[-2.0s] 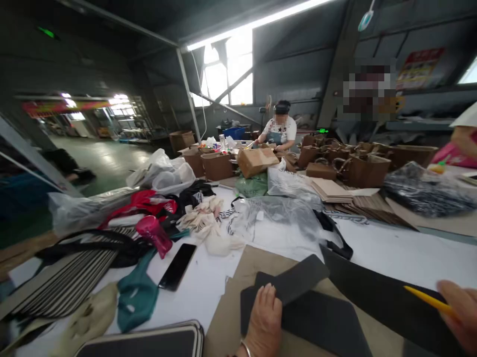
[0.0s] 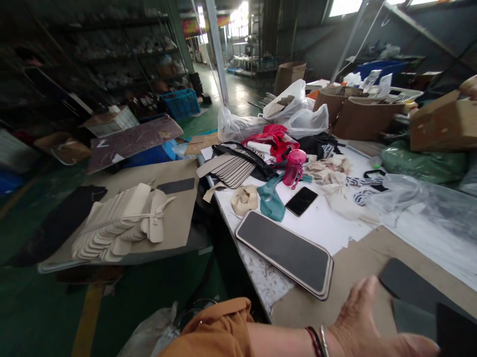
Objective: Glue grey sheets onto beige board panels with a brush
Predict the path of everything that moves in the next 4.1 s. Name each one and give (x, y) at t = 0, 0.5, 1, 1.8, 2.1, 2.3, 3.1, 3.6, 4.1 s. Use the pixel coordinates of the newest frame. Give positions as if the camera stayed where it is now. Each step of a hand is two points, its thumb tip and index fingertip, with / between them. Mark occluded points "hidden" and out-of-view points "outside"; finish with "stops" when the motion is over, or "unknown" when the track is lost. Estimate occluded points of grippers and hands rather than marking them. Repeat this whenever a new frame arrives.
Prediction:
left hand: outside/(368, 281) outside outside outside outside outside outside outside outside

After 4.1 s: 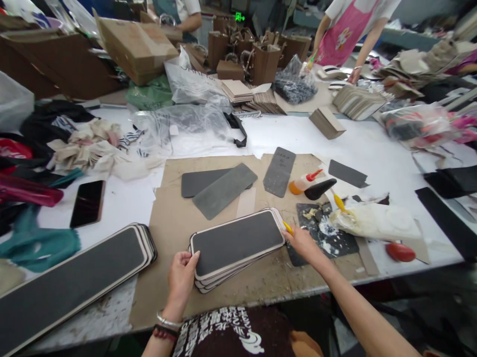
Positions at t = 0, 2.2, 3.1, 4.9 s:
dark grey sheet: (238, 241) (240, 214) (226, 251) (206, 252)
beige board panel: (238, 242) (227, 220) (225, 253) (204, 254)
yellow-handled glue brush: (289, 230) (325, 221) (280, 247) (274, 243)
left hand: (199, 250)/(191, 256) (159, 241)/(185, 238) (186, 259)/(187, 260) (147, 263)/(154, 265)
right hand: (284, 231)/(284, 233) (276, 222)/(294, 223) (268, 248)/(273, 251) (257, 246)/(262, 251)

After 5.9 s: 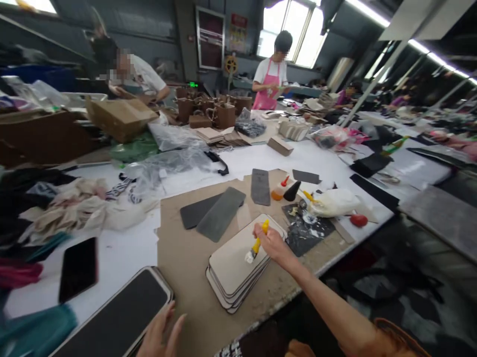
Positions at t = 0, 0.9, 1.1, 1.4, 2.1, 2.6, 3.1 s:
yellow-handled glue brush: (258, 242) (316, 212) (340, 207) (287, 230) (273, 240) (282, 244) (243, 253)
right hand: (257, 224)/(255, 237) (321, 213)/(315, 214) (334, 206)/(337, 213) (288, 227)/(287, 229) (271, 244)/(268, 243) (279, 244)/(278, 245) (243, 250)/(241, 252)

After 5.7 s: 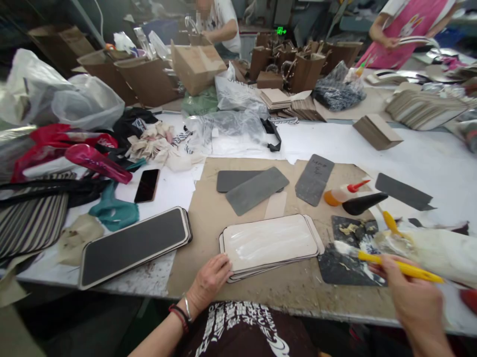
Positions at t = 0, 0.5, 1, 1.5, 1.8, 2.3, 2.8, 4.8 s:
yellow-handled glue brush: (388, 264) (277, 232) (249, 268) (334, 258) (269, 243) (325, 235) (268, 269) (286, 177)
right hand: (385, 256)/(382, 256) (278, 230)/(277, 231) (250, 270)/(244, 266) (334, 257)/(333, 257) (268, 245)/(264, 241) (325, 235)/(322, 234) (269, 272)/(263, 267) (284, 182)/(285, 183)

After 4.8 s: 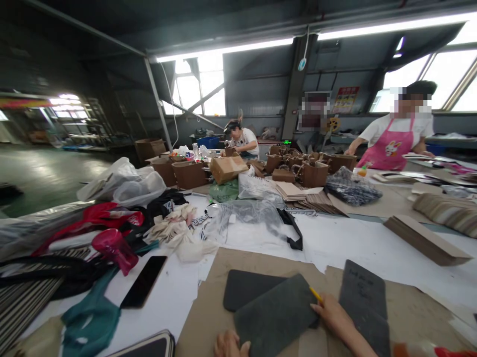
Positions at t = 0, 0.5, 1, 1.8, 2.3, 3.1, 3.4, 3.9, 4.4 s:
yellow-handled glue brush: (317, 296) (318, 294) (316, 301) outside outside outside outside outside outside
greenish-grey sheet: (276, 317) (277, 307) (276, 313) outside outside outside outside outside outside
right hand: (316, 304)/(318, 307) (317, 304)/(315, 298) (316, 307)/(309, 302) outside outside outside outside outside outside

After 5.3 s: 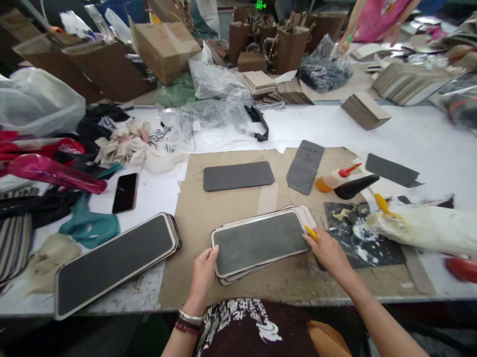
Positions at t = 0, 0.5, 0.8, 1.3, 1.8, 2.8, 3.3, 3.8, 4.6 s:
yellow-handled glue brush: (312, 234) (314, 232) (314, 212) (294, 186) (293, 186) (254, 225) (263, 229) (273, 230) (305, 194)
greenish-grey sheet: (260, 242) (257, 244) (258, 244) (259, 239) (256, 241) (250, 248) (250, 247) (250, 246) (261, 242)
beige board panel: (260, 243) (257, 245) (258, 245) (259, 240) (256, 242) (250, 249) (250, 248) (250, 247) (262, 244)
grey card with handwriting: (305, 167) (305, 167) (305, 167) (305, 167) (303, 163) (245, 192) (252, 193) (260, 189) (295, 171)
right hand: (306, 236)/(310, 237) (305, 236)/(308, 237) (308, 215)/(311, 216) (301, 187)/(300, 187) (294, 188)/(297, 185) (248, 225)/(244, 226) (252, 227)/(248, 225) (264, 227)/(259, 225) (307, 189)/(297, 183)

